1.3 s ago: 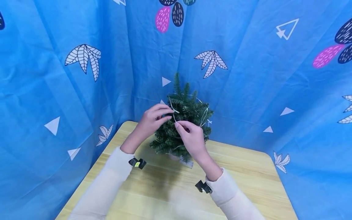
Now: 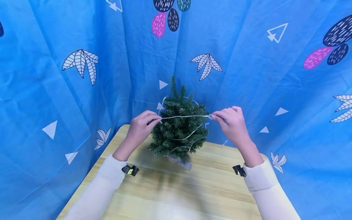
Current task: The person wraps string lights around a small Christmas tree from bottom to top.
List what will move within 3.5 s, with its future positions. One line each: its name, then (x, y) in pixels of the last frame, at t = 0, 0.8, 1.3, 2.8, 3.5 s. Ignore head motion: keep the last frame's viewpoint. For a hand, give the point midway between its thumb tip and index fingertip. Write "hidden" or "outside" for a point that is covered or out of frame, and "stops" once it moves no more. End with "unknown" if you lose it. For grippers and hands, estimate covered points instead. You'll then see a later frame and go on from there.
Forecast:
white string lights: (184, 117) (177, 127) (185, 130) (198, 121) (194, 118)
left hand: (157, 119) (145, 111) (158, 124) (190, 127) (189, 125)
right hand: (210, 116) (203, 143) (224, 140) (220, 101) (199, 90)

